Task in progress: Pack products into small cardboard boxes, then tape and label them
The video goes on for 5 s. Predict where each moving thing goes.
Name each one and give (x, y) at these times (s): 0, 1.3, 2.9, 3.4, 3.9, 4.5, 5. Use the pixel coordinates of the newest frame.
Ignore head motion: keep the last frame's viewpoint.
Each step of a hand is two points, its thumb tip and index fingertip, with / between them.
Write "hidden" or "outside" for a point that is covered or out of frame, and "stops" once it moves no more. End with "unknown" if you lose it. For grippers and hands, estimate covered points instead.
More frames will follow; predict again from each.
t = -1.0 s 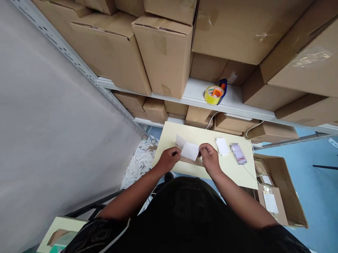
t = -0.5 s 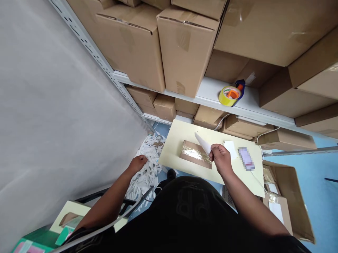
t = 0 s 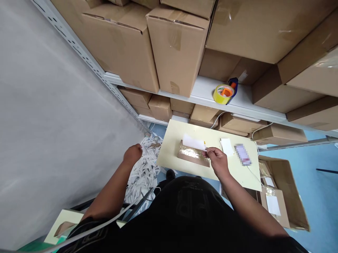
white shipping label: (194, 143) (199, 151) outside (317, 181) hidden hidden hidden
small taped cardboard parcel: (194, 155) (198, 153) outside (317, 182) hidden hidden hidden
left hand: (143, 150)/(143, 150) (187, 150)/(186, 145) outside/(329, 165) (317, 158)/(304, 158) (263, 161)/(252, 161) (164, 212)/(167, 204) outside/(132, 252)
right hand: (208, 150)/(206, 151) (209, 157)/(209, 155) outside/(337, 203) (323, 198)/(313, 194) unknown

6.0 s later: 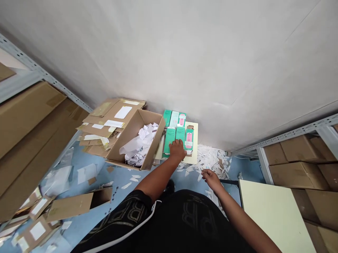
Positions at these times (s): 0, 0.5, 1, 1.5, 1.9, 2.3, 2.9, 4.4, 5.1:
green and white product box: (180, 135) (181, 134) (197, 144) (238, 185) (287, 229) (297, 236) (294, 237) (276, 220) (276, 220)
white cylindrical bottle: hidden hidden hidden hidden (301, 232) (306, 241) (302, 239) outside outside
left hand: (186, 151)/(181, 140) (187, 147)/(180, 135) (199, 144)/(194, 138) (253, 181)/(248, 186) (305, 236)/(303, 235) (306, 245)/(324, 244) (294, 223)/(310, 235) outside outside
right hand: (202, 172)/(200, 172) (213, 182)/(210, 181) (212, 173)/(212, 169) (245, 193)/(252, 182) (282, 234)/(290, 233) (284, 235)/(293, 234) (299, 243)/outside outside outside

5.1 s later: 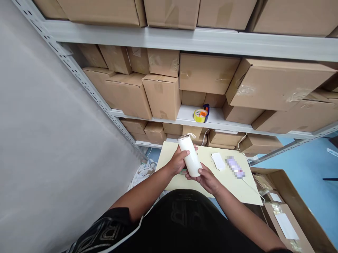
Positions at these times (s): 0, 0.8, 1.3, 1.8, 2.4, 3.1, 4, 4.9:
green and white product box: (183, 171) (183, 171) (183, 171) (183, 171) (187, 163) stops
white cylindrical bottle: (190, 156) (194, 157) (195, 154) (195, 162) (203, 155) (189, 163) hidden hidden
left hand: (190, 151)/(190, 145) (196, 154)/(193, 147) (200, 156)/(195, 148) (196, 166)/(197, 154) (183, 161)/(180, 164) (184, 165)/(183, 167) (186, 169)/(186, 166) (186, 167)/(188, 165)
right hand: (197, 168)/(190, 163) (202, 169)/(194, 163) (194, 172)/(197, 161) (200, 148)/(199, 141) (213, 148)/(217, 144) (187, 168)/(189, 162) (192, 171)/(192, 164) (192, 167)/(193, 166)

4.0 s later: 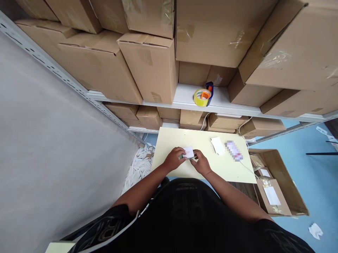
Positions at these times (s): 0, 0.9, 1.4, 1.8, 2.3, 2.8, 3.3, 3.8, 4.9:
green and white product box: (188, 153) (188, 152) (188, 152) (187, 154) (187, 155) (184, 151) (170, 131) stops
left hand: (185, 158)/(186, 155) (185, 157)/(188, 154) (183, 156)/(187, 154) (182, 157)/(184, 155) (183, 160)/(184, 152) (184, 160)/(181, 148) (167, 137)/(166, 128) (163, 149)/(163, 147) (166, 159)/(167, 158)
right hand: (191, 159)/(191, 153) (192, 156)/(192, 154) (191, 156)/(193, 158) (189, 159)/(190, 159) (191, 158)/(191, 155) (187, 161)/(185, 148) (168, 136)/(169, 128) (179, 146)/(180, 142) (202, 92)/(206, 95)

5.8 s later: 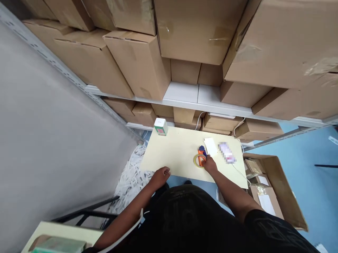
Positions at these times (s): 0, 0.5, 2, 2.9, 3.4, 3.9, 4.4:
left hand: (169, 174)/(170, 172) (157, 194)/(158, 190) unknown
right hand: (203, 161)/(205, 158) (201, 163)/(202, 159) outside unknown

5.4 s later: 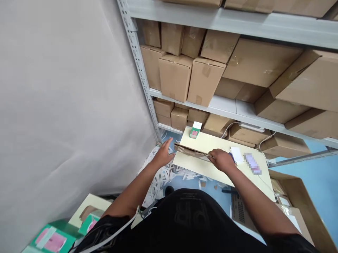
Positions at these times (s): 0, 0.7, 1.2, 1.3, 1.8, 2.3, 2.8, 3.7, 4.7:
foldable cardboard box with white labels: (193, 153) (202, 147) (208, 143) (210, 143) (212, 141) (208, 147) (205, 146) (205, 145) (206, 149)
left hand: (173, 154)/(172, 140) (184, 141)/(182, 140) (188, 141)/(185, 135) (191, 144)/(187, 135) (198, 143)/(199, 135) (195, 141)/(194, 134) (190, 141)/(192, 138) (193, 136)/(192, 138) (192, 144)/(192, 142)
right hand: (208, 156)/(209, 158) (222, 154)/(222, 150) (223, 152)/(225, 148) (222, 153)/(226, 146) (214, 154)/(218, 143) (217, 161)/(217, 160) (216, 159)/(219, 148) (217, 150)/(213, 146) (218, 150)/(218, 150)

